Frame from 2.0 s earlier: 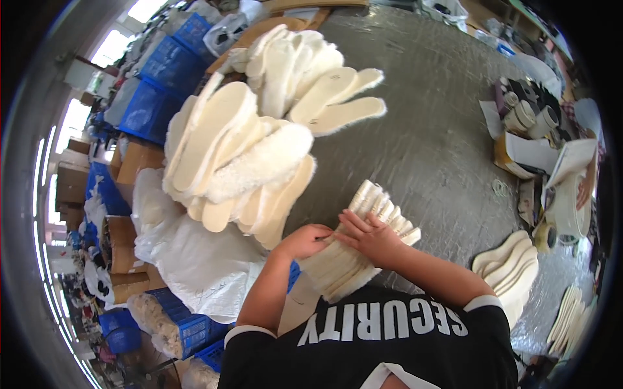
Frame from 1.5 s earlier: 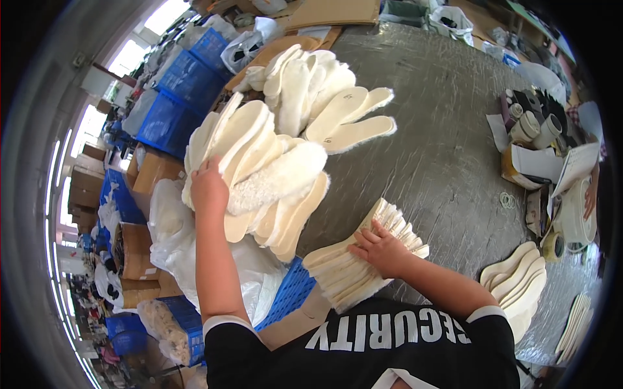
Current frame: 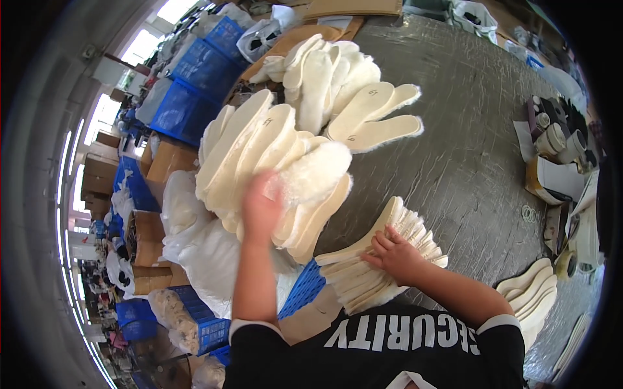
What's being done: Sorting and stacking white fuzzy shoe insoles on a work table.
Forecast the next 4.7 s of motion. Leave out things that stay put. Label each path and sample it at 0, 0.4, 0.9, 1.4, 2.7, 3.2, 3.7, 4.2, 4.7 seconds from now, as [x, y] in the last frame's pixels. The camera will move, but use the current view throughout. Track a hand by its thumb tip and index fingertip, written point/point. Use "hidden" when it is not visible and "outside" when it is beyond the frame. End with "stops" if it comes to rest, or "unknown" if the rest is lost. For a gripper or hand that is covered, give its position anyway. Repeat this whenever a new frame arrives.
stack of white fuzzy insoles: [380, 258] [382, 262] [383, 263] [397, 268] [404, 271] [401, 264] [411, 268] [426, 271] [427, 273]
white fuzzy insole: [234, 139] [234, 125] [372, 232] hidden hidden hidden hidden hidden hidden
left hand: [281, 187]/[274, 175] [223, 148]/[219, 136] [358, 245]/[367, 228] [381, 274]/[383, 235] [390, 263]/[394, 241] [386, 276]/[392, 233] [380, 268]/[400, 253] [488, 220]/[486, 216] [509, 196]/[508, 196]
right hand: [387, 269]/[363, 255] [391, 273]/[368, 258] [383, 273]/[364, 257] [387, 287]/[373, 269] [417, 236]/[416, 222] [396, 303]/[379, 285] [388, 278]/[379, 252] [420, 278]/[434, 256] [415, 272]/[429, 254]

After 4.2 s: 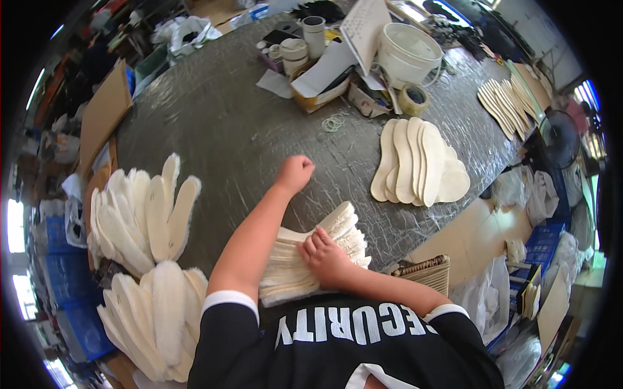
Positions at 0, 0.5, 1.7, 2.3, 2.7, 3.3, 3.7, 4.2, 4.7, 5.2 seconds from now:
stack of white fuzzy insoles: [311, 257] [316, 255] [312, 263] [305, 261] [305, 258] [298, 245] [300, 237] [269, 155] [268, 120] [268, 120]
rubber band: hidden [317, 131] hidden [250, 227] [262, 287] hidden hidden hidden hidden hidden
left hand: [313, 168]/[309, 167] [311, 132]/[310, 133] [294, 251]/[300, 243] [239, 231]/[244, 230] [259, 303]/[258, 300] [312, 277]/[315, 265] [301, 275]/[291, 263] [265, 169]/[260, 160] [164, 303]/[142, 304] [165, 337]/[134, 324]
right hand: [314, 265]/[303, 242] [304, 268]/[296, 247] [327, 272]/[304, 244] [331, 271]/[302, 237] [328, 266]/[300, 231] [323, 257]/[305, 212] [309, 255]/[308, 206] [305, 163]/[305, 141] [283, 232]/[273, 220] [190, 279]/[186, 278]

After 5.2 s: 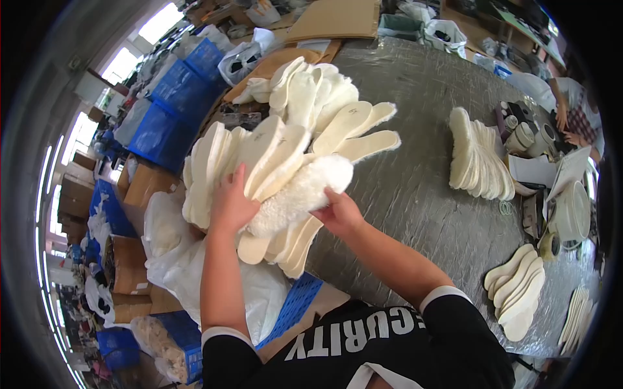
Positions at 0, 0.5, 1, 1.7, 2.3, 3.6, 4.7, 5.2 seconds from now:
stack of white fuzzy insoles: [284, 177] [406, 244] [435, 264] [442, 282] [432, 282] [441, 281] [402, 282] [399, 281]
white fuzzy insole: [255, 245] [369, 256] [382, 252] [382, 252] [382, 252] [382, 252] [389, 273] [388, 271]
white fuzzy insole: hidden [309, 191] [309, 191] [309, 191] [309, 191] [309, 191] [309, 191] [334, 184]
left hand: [252, 204]/[238, 167] [370, 242]/[382, 219] [404, 282]/[420, 256] [406, 301]/[418, 272] [443, 206]/[455, 188] [445, 198]/[454, 185] [376, 281]/[374, 261] [321, 230]/[320, 215]
right hand: [327, 191]/[320, 187] [425, 256]/[416, 246] [434, 266]/[432, 254] [432, 283]/[426, 264] [417, 282]/[417, 279] [419, 289]/[419, 286] [393, 287]/[389, 274] [395, 287]/[390, 276]

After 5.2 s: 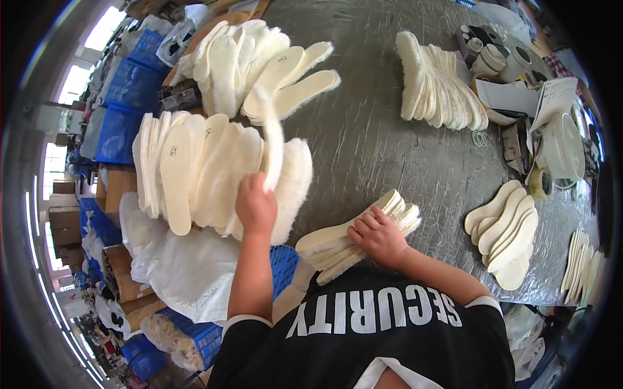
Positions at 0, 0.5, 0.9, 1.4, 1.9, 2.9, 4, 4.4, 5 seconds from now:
stack of white fuzzy insoles: [358, 236] [355, 230] [355, 231] [356, 230] [353, 225] [347, 226] [342, 220] stops
white fuzzy insole: [272, 141] [341, 219] hidden hidden hidden hidden hidden hidden hidden
white fuzzy insole: [290, 190] [281, 184] [268, 176] [343, 199] [339, 195] hidden hidden hidden hidden
white fuzzy insole: hidden hidden [284, 193] [284, 193] [284, 193] [286, 176] [316, 204] stops
small bunch of fuzzy insoles: [176, 175] [176, 175] [176, 175] [176, 175] [176, 175] [176, 175] [175, 159] [181, 153] [273, 166]
left hand: [269, 192]/[263, 177] [290, 214]/[279, 189] [256, 195]/[254, 169] [329, 213]/[334, 192] [317, 217]/[324, 199] [276, 184]/[278, 162] [187, 183]/[167, 164] [187, 180]/[173, 150] [251, 184]/[258, 158]

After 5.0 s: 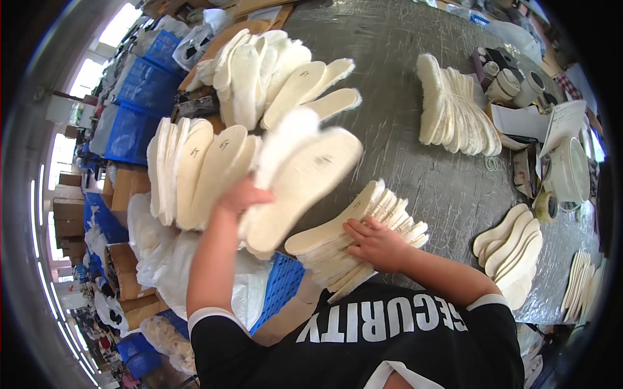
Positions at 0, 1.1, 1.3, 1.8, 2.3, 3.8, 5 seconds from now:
stack of white fuzzy insoles: [358, 239] [361, 233] [363, 229] [362, 230] [362, 230] [406, 257] [394, 244]
small bunch of fuzzy insoles: [294, 185] [352, 202] [349, 199] [347, 197] [346, 194] hidden hidden
rubber band: hidden hidden hidden hidden hidden [487, 167] [374, 185]
left hand: [269, 200]/[277, 174] [342, 219]/[342, 204] [345, 231]/[339, 205] [337, 219]/[333, 197] [334, 218]/[329, 200] [486, 169]/[485, 166] [374, 192]/[378, 173]
right hand: [365, 254]/[355, 247] [355, 263]/[346, 250] [361, 260]/[352, 243] [366, 264]/[359, 247] [365, 261]/[360, 251] [370, 246]/[372, 224] [389, 258]/[387, 226]

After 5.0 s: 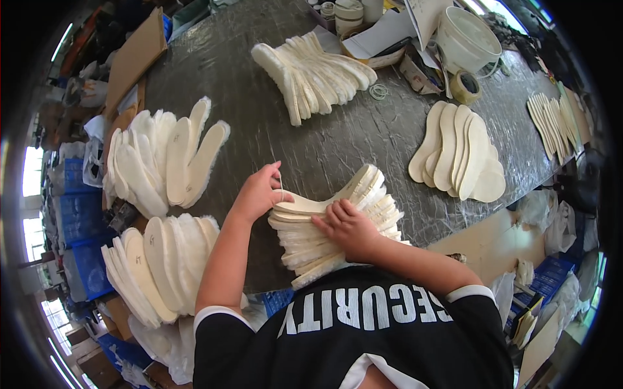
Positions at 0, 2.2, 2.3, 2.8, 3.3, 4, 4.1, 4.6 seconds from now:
stack of white fuzzy insoles: [335, 226] [334, 212] [345, 194] [351, 185] [339, 203] [305, 54] [312, 63] [297, 52]
left hand: [286, 196]/[278, 177] [314, 249]/[315, 241] [311, 209]/[312, 200] [348, 221]/[350, 210] [333, 234]/[323, 222] [287, 58]/[288, 53] [293, 66]/[294, 64] [243, 181]/[228, 168]
right hand: [340, 240]/[317, 215] [349, 222]/[323, 181] [357, 211]/[337, 162] [362, 204]/[359, 149] [366, 209]/[358, 169] [333, 49]/[342, 38] [340, 48]/[349, 42] [354, 95]/[356, 80]

